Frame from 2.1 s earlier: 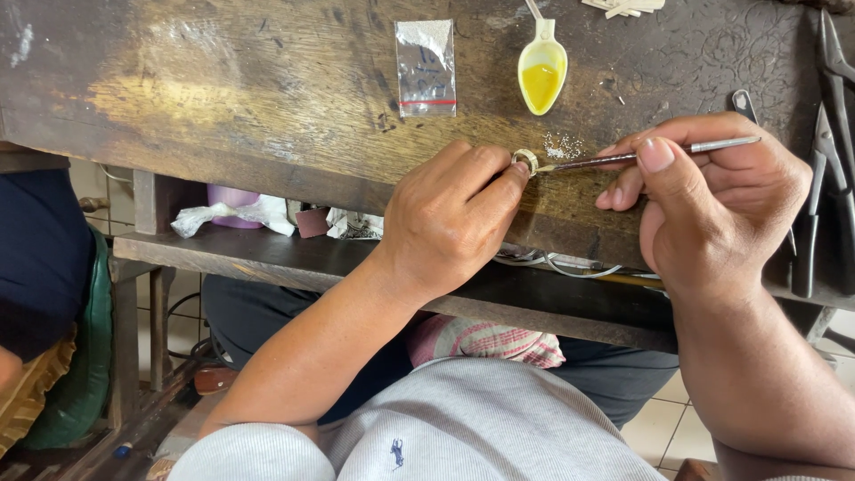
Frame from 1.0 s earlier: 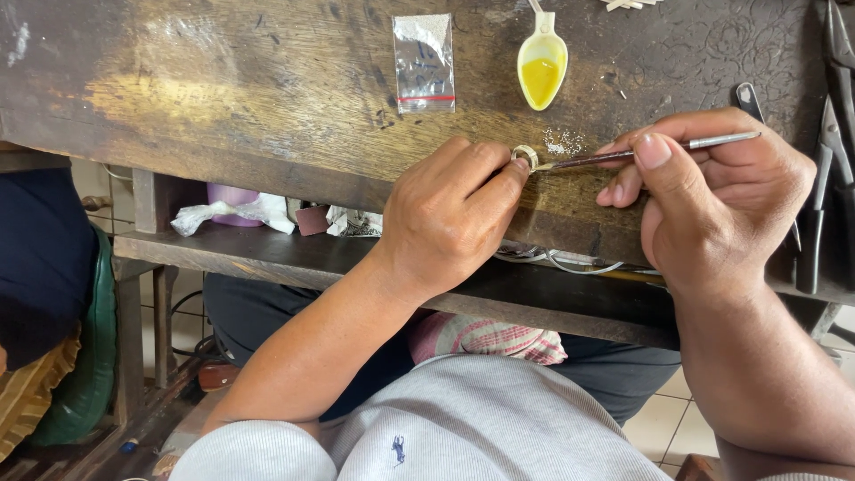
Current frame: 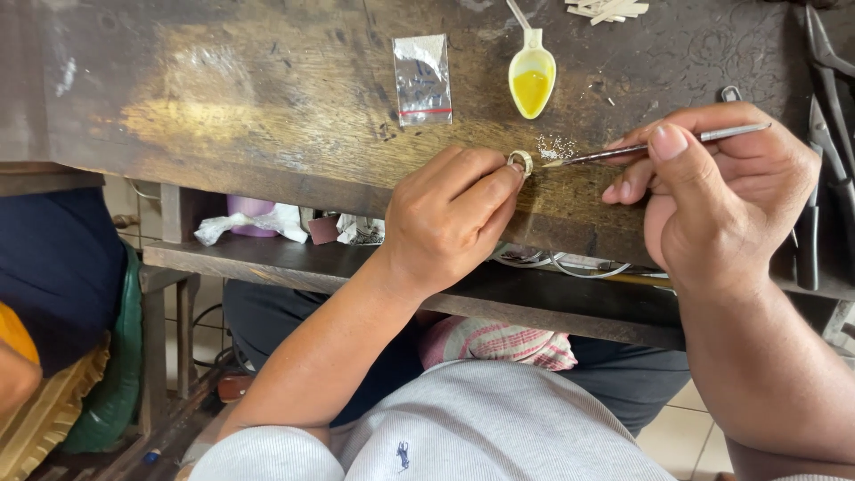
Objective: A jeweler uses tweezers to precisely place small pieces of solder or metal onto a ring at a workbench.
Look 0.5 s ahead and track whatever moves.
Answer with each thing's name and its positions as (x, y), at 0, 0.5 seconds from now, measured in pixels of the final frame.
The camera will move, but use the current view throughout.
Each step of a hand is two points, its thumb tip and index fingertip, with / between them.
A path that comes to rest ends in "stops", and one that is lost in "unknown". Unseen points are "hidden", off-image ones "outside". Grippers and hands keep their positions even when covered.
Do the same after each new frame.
small silver ring: (520, 162) (532, 178)
thin brush with brown and silver handle: (655, 146) (678, 127)
right hand: (656, 126)/(655, 145) (684, 101)/(671, 120)

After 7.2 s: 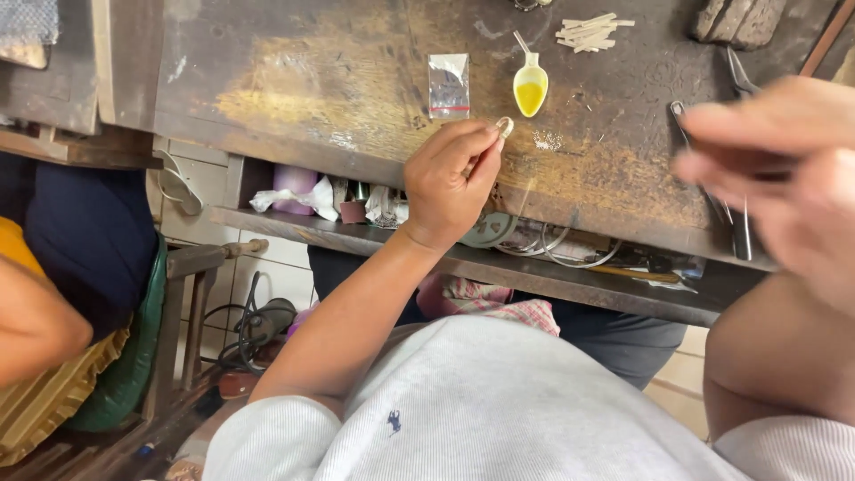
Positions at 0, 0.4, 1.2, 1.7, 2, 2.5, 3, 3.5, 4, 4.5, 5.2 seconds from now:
small silver ring: (504, 127) (532, 103) (539, 95) (540, 95) (539, 95) (540, 96) (538, 97) (540, 97) (540, 98) (541, 99) (543, 114)
thin brush with brown and silver handle: hidden (686, 88) (629, 114) (620, 115) (616, 115) (615, 117) (616, 118) (618, 118) (619, 118) (635, 109) (626, 113)
left hand: (497, 138)/(499, 136) (526, 116)/(527, 110) (533, 105)/(531, 99) (535, 106)/(534, 99) (534, 104)/(534, 101) (534, 105)/(534, 101) (533, 106)/(533, 103) (532, 108)/(533, 102) (532, 108)/(533, 102) (530, 108)/(534, 99) (534, 122)/(536, 115)
right hand: (774, 180)/(699, 117) (706, 68)/(654, 83) (625, 112)/(620, 113) (617, 114)/(609, 113) (611, 115)/(608, 112) (611, 117)/(607, 114) (612, 116)/(606, 115) (614, 115)/(609, 113) (615, 115)/(607, 116) (636, 105)/(633, 111) (624, 102)/(620, 109)

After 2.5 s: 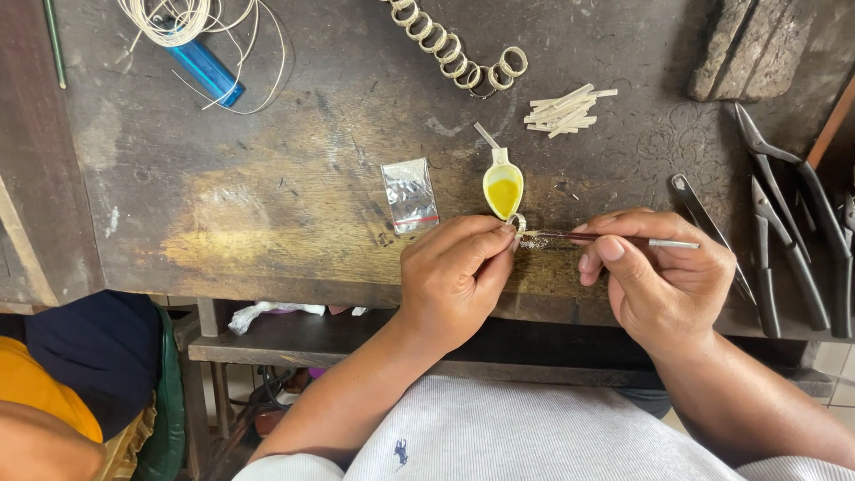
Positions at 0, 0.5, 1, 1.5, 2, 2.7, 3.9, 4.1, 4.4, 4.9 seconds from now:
small silver ring: (517, 224) (516, 225) (518, 224) (518, 226) (519, 228) (523, 261) outside outside outside outside
thin brush with brown and silver handle: (609, 239) (611, 242) (614, 241) (615, 243) (633, 232) (622, 235) (618, 401) (622, 411) outside outside
left hand: (512, 231)/(511, 236) (511, 232)/(510, 237) (510, 233)/(510, 235) (510, 233)/(510, 236) (508, 234)/(510, 234) (514, 266)/(515, 267) outside outside outside outside
right hand: (605, 243)/(600, 230) (606, 245)/(598, 231) (608, 243)/(602, 229) (609, 245)/(600, 233) (633, 231)/(631, 230) (618, 227)/(615, 226) (614, 397)/(610, 390) (623, 409)/(614, 401) outside outside/(522, 479)

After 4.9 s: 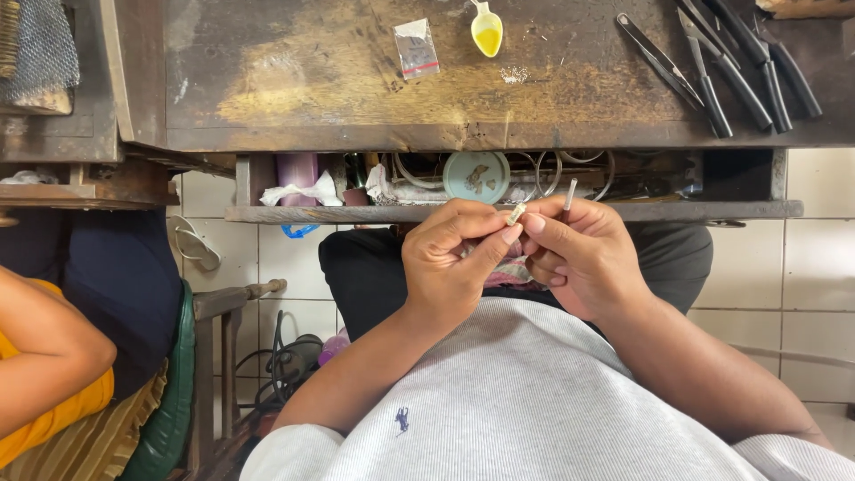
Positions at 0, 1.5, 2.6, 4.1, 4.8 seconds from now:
small silver ring: (516, 214) (529, 249) (465, 181) (465, 179) (463, 188)
thin brush with brown and silver handle: (566, 214) (575, 238) (611, 214) (619, 217) (594, 212)
left hand: (521, 228)/(509, 219) (527, 246)/(526, 207) (459, 177)/(465, 167) (463, 177)/(463, 165) (464, 186)/(464, 178)
right hand: (530, 219)/(518, 219) (529, 232)/(520, 232) (583, 224)/(600, 192) (586, 224)/(604, 196) (596, 215)/(567, 189)

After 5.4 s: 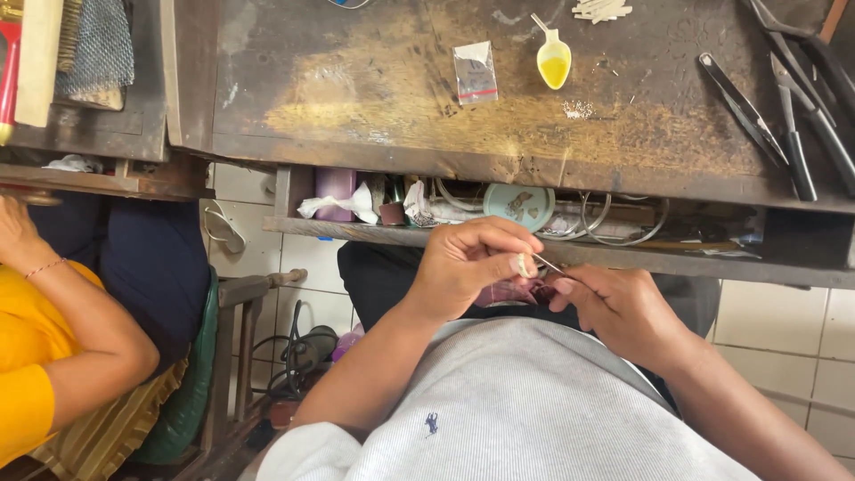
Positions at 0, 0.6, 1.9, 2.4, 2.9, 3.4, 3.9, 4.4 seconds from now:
small silver ring: (525, 265) (396, 99) (378, 119) (407, 106) (509, 141) (536, 141) (537, 87) (537, 87)
thin brush with brown and silver handle: (564, 274) (415, 96) (407, 119) (428, 96) (496, 115) (582, 109) outside (640, 13)
left hand: (528, 267)/(529, 251) (399, 93)/(400, 87) (389, 120)/(386, 113) (417, 100)/(415, 98) (509, 136)/(507, 125) (535, 136)/(540, 127) (529, 87)/(535, 73) (528, 89)/(537, 68)
right hand: (564, 282)/(559, 304) (628, 290)/(624, 289) (680, 264)/(668, 265) (715, 320)/(692, 320) (681, 265)/(659, 245) (600, 148)/(594, 103) outside (625, 7)/(632, 10)

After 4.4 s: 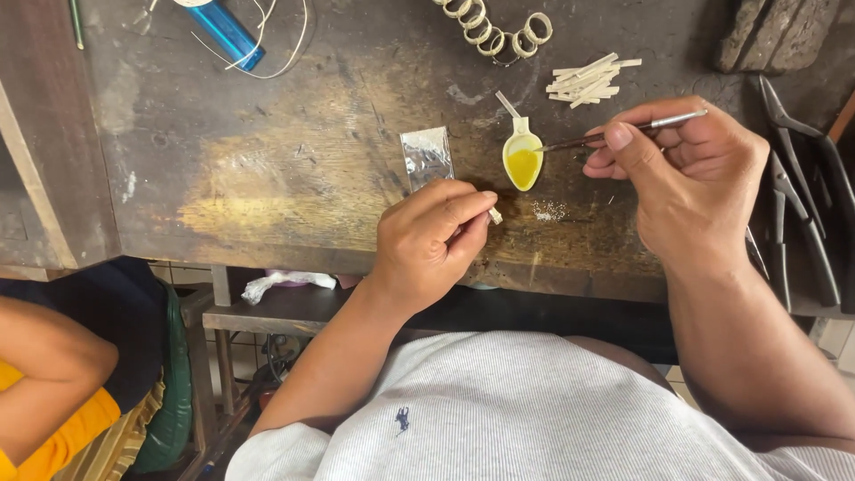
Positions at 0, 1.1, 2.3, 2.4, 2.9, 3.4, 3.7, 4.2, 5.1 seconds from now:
small silver ring: (494, 214) (495, 207) (507, 237) (508, 237) (511, 235) (511, 235) (509, 235) (496, 206) (496, 203)
thin brush with brown and silver handle: (621, 132) (604, 132) (628, 219) (620, 224) (606, 226) (605, 225) (613, 223) (616, 137) (608, 136)
left hand: (484, 207)/(493, 197) (488, 210)/(487, 206) (504, 239)/(504, 247) (503, 238)/(502, 247) (506, 237)/(504, 248) (506, 235)/(503, 249) (506, 236)/(504, 247) (489, 204)/(491, 202) (488, 204)/(488, 204)
right hand: (603, 123)/(611, 124) (589, 128)/(594, 129) (633, 218)/(626, 215) (625, 228)/(615, 220) (607, 230)/(598, 218) (604, 226)/(598, 216) (611, 224)/(606, 215) (602, 130)/(614, 131) (596, 130)/(605, 131)

